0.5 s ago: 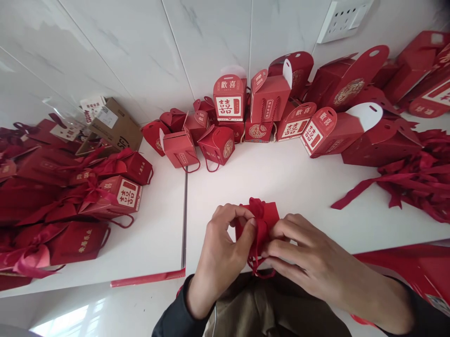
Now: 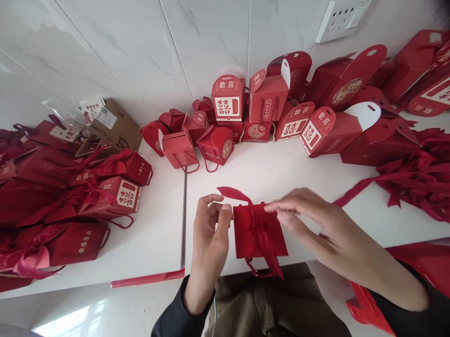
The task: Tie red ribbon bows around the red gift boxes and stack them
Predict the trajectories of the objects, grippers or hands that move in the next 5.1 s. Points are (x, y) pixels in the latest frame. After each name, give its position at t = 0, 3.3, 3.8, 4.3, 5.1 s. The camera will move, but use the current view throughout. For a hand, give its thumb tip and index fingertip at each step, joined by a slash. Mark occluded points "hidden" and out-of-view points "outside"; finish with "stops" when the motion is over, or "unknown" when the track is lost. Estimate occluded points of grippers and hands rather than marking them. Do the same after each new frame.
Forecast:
red gift box with tied ribbon bow: (259, 231) (70, 256) (96, 236) stops
red gift box with rounded white-lined flaps: (336, 131) (336, 131) (336, 131) (336, 131) (304, 148)
left hand: (227, 206)/(225, 207) (102, 250)/(33, 267) (101, 247)/(41, 263) unknown

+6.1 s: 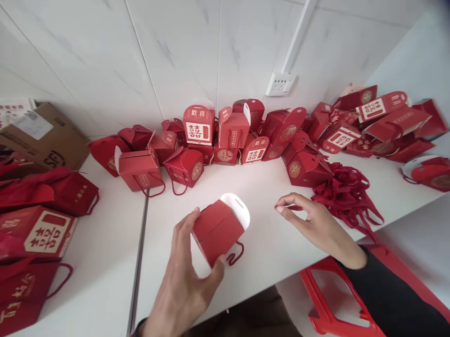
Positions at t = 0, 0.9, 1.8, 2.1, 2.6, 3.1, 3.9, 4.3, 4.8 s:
red gift box with rounded white-lined flaps: (218, 232) (222, 245) (212, 251) (206, 250) (203, 254) (205, 254) (215, 246) stops
red satin ribbon: (293, 208) (248, 232) (296, 236) (276, 241) (263, 250) (261, 253) (195, 251) (202, 252) (202, 248)
left hand: (214, 248)/(198, 210) (218, 230)/(228, 229) (203, 231)/(208, 230) (181, 259)/(163, 231) (174, 262)/(162, 235) (171, 252)/(172, 243) (126, 295)/(138, 306) (181, 250)/(187, 241) (161, 252)/(156, 255)
right hand: (277, 206)/(277, 211) (239, 224)/(239, 232) (220, 227)/(220, 235) (201, 238)/(206, 249) (190, 243)/(197, 258) (185, 243)/(191, 259) (241, 235)/(236, 226) (240, 228)/(239, 241) (240, 226)/(253, 246)

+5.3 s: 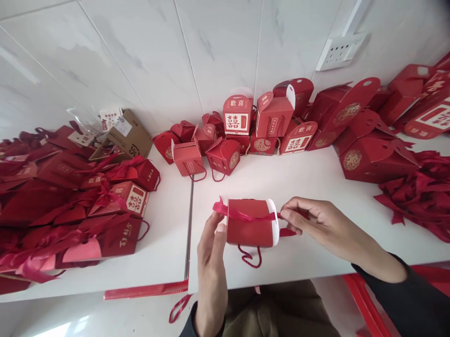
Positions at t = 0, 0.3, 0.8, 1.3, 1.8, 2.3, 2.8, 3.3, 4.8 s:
red gift box with rounded white-lined flaps: (251, 223) (251, 222) (252, 223) (254, 224) (257, 228) (255, 228) (254, 228) (261, 234) (264, 231)
red satin ribbon: (251, 218) (251, 215) (252, 217) (253, 222) (249, 226) (253, 221) (262, 216) (259, 207) (263, 230)
left hand: (217, 224)/(217, 213) (222, 214)/(222, 213) (223, 212)/(222, 216) (227, 218)/(225, 221) (230, 219)/(226, 230) (241, 218)/(244, 217) (246, 215)/(245, 225) (259, 218)/(264, 223) (251, 217)/(257, 212)
right hand: (279, 210)/(285, 226) (283, 217)/(280, 210) (283, 213)/(280, 218) (275, 212)/(274, 224) (272, 216)/(280, 233) (273, 206)/(283, 233) (276, 210)/(284, 218) (255, 198)/(271, 213) (260, 212)/(260, 215)

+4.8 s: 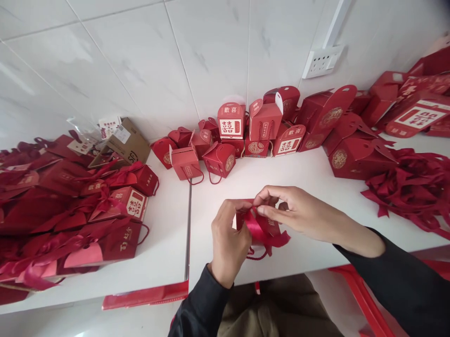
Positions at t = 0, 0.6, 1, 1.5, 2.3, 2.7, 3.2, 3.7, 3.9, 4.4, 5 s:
red gift box with rounded white-lined flaps: (259, 227) (260, 220) (267, 220) stops
red satin ribbon: (258, 227) (262, 229) (265, 214) (267, 213) (266, 211) (267, 210) (266, 203) stops
left hand: (247, 216)/(252, 210) (254, 214)/(258, 217) (248, 220)/(251, 223) (229, 206)/(239, 210) (247, 199)/(249, 190) (251, 196)/(251, 195) (258, 191)/(263, 206) (256, 198)/(261, 208) (258, 197)/(263, 207) (264, 192)/(265, 202) (264, 194)/(267, 202)
right hand: (254, 209)/(254, 213) (270, 204)/(283, 210) (279, 197)/(289, 203) (288, 200)/(291, 208) (278, 199)/(283, 209) (280, 195)/(278, 198) (264, 197)/(262, 197) (278, 193)/(276, 195) (281, 192)/(275, 193) (283, 197)/(272, 201) (275, 195)/(271, 190)

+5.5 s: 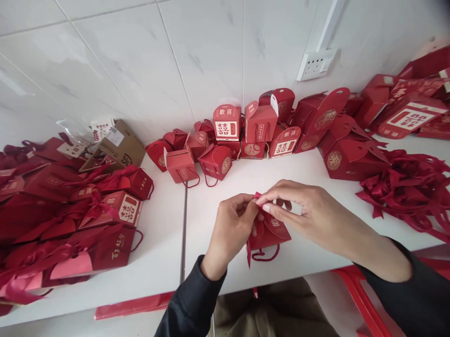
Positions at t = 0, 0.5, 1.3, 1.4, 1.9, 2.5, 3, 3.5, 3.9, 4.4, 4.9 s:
left hand: (262, 199)/(266, 208) (260, 198)/(261, 209) (262, 198)/(263, 209) (262, 200)/(264, 211) (265, 205)/(274, 211) (262, 200)/(263, 208) (263, 201)/(264, 213) (262, 198)/(264, 207) (269, 202)/(269, 211) (271, 209)/(271, 220) (278, 206)/(273, 223)
right hand: (266, 204)/(261, 209) (276, 204)/(269, 204) (289, 197)/(293, 203) (289, 197)/(296, 206) (281, 210)/(281, 214) (273, 204)/(279, 207) (269, 205)/(269, 209) (264, 210)/(271, 212) (266, 209)/(265, 212) (266, 204)/(264, 208) (268, 201)/(262, 200)

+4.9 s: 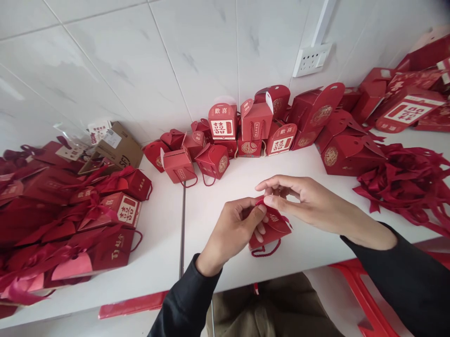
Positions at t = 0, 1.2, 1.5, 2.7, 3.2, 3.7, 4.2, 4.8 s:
left hand: (272, 204)/(268, 220) (262, 194)/(271, 209) (264, 197)/(269, 211) (262, 208)/(258, 200) (254, 209)/(261, 205) (251, 211)/(261, 212) (255, 210)/(264, 207) (246, 220)/(257, 219)
right hand: (262, 198)/(257, 198) (271, 203)/(268, 207) (272, 198)/(271, 202) (262, 205)/(255, 208) (260, 199)/(265, 214) (260, 197)/(268, 215) (262, 202)/(261, 211) (261, 195)/(267, 205)

